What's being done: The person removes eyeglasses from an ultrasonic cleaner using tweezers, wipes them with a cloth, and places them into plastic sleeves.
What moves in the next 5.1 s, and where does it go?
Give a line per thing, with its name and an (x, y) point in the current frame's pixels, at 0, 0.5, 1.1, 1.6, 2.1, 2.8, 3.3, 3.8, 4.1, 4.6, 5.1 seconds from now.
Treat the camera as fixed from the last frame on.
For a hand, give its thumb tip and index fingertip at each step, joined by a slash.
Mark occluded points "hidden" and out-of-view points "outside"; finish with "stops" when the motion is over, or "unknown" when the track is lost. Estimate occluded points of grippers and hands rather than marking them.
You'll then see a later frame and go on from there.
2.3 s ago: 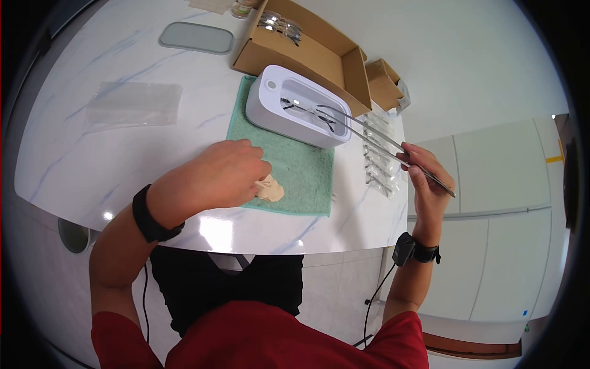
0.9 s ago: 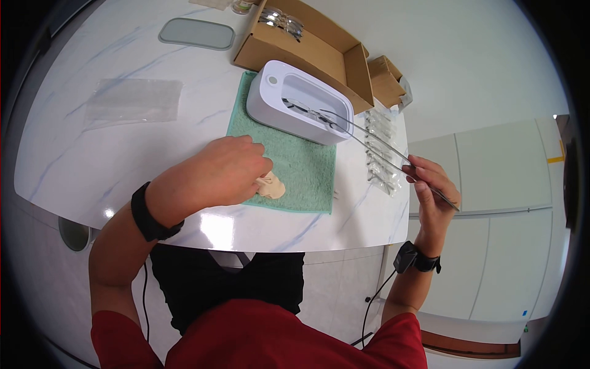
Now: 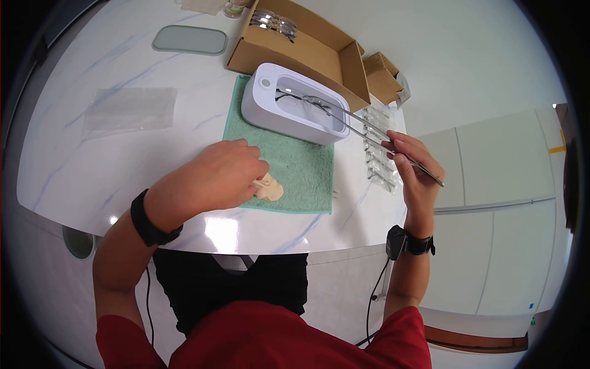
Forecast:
long metal tweezers: (376, 136) (369, 142) (374, 147) (404, 193) (364, 222) (395, 215) (418, 169) (423, 136) (384, 58) (330, 23) (329, 25)
black-armed eyeglasses: (306, 102) (306, 101) (315, 99) (337, 121) (304, 163) (299, 157) stops
right hand: (395, 156)/(394, 141) (371, 161)/(377, 141) (384, 171)/(390, 159) (421, 233)/(431, 219) (372, 246)/(379, 236) (421, 255)/(427, 229) (450, 206)/(446, 187) (438, 158)/(440, 141) (387, 64)/(387, 54) (329, 24)/(331, 22) (326, 28)/(328, 23)

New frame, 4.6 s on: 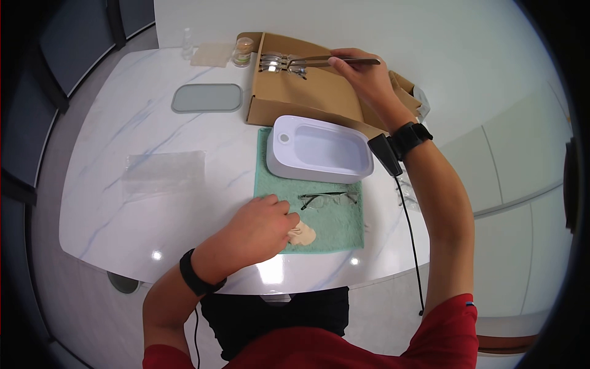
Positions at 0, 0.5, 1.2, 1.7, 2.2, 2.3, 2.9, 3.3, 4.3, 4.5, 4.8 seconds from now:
long metal tweezers: (332, 61) (332, 63) (335, 81) (428, 165) (407, 187) (417, 192) (412, 190) (385, 193) stops
black-armed eyeglasses: (283, 70) (284, 71) (286, 68) (336, 107) (332, 151) (331, 153) (327, 146) stops
beige cleaning cloth: (301, 234) (302, 234) (302, 234) (302, 234) (302, 235) (302, 235) (302, 235) (304, 242) (336, 270) (334, 270) (332, 267)
left hand: (283, 237)/(285, 231) (283, 236)/(285, 231) (282, 237)/(285, 230) (282, 237)/(285, 229) (282, 237)/(285, 230) (282, 237)/(285, 230) (282, 236)/(285, 229) (291, 243)/(294, 234) (320, 275)/(323, 267) (326, 270)/(328, 263) (333, 274)/(331, 257)
right hand: (331, 61)/(333, 57) (330, 67)/(331, 59) (331, 87)/(329, 79) (433, 182)/(442, 169) (410, 207)/(416, 192) (416, 211)/(425, 195) (413, 202)/(417, 194) (393, 217)/(388, 201) (356, 263)/(354, 253) (346, 274)/(346, 261) (341, 271)/(342, 264)

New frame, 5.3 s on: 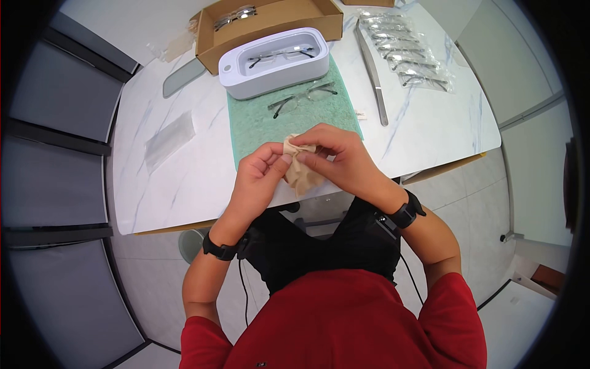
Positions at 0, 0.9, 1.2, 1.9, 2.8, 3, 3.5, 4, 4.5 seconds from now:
black-armed eyeglasses: (302, 98) (308, 96) (309, 82) (310, 99) (305, 108) (307, 99) (308, 108) stops
beige cleaning cloth: (300, 166) (331, 133) (331, 132) (326, 135) (285, 133) (295, 108) (292, 133) (312, 128) (312, 128)
left hand: (287, 157)/(294, 150) (283, 105)/(287, 91) (287, 106)/(289, 96) (295, 127)/(294, 121) (259, 116)/(294, 116) (257, 115)/(296, 113) (264, 118)/(298, 116) (289, 128)/(301, 118) (288, 130)/(300, 121)
right hand: (304, 155)/(296, 133) (335, 121)/(330, 114) (336, 121)/(331, 113) (331, 121)/(326, 113) (296, 142)/(285, 132) (304, 125)/(296, 114) (304, 143)/(296, 135) (316, 130)/(314, 120) (316, 131)/(313, 122)

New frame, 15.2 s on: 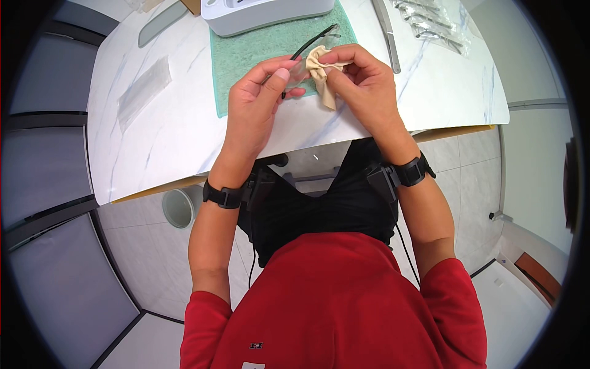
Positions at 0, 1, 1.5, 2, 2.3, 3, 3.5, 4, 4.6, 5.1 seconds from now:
black-armed eyeglasses: (306, 50) (306, 50) (306, 49) (306, 49) (306, 50) (306, 50) (306, 50) (303, 53) (300, 60) (297, 70)

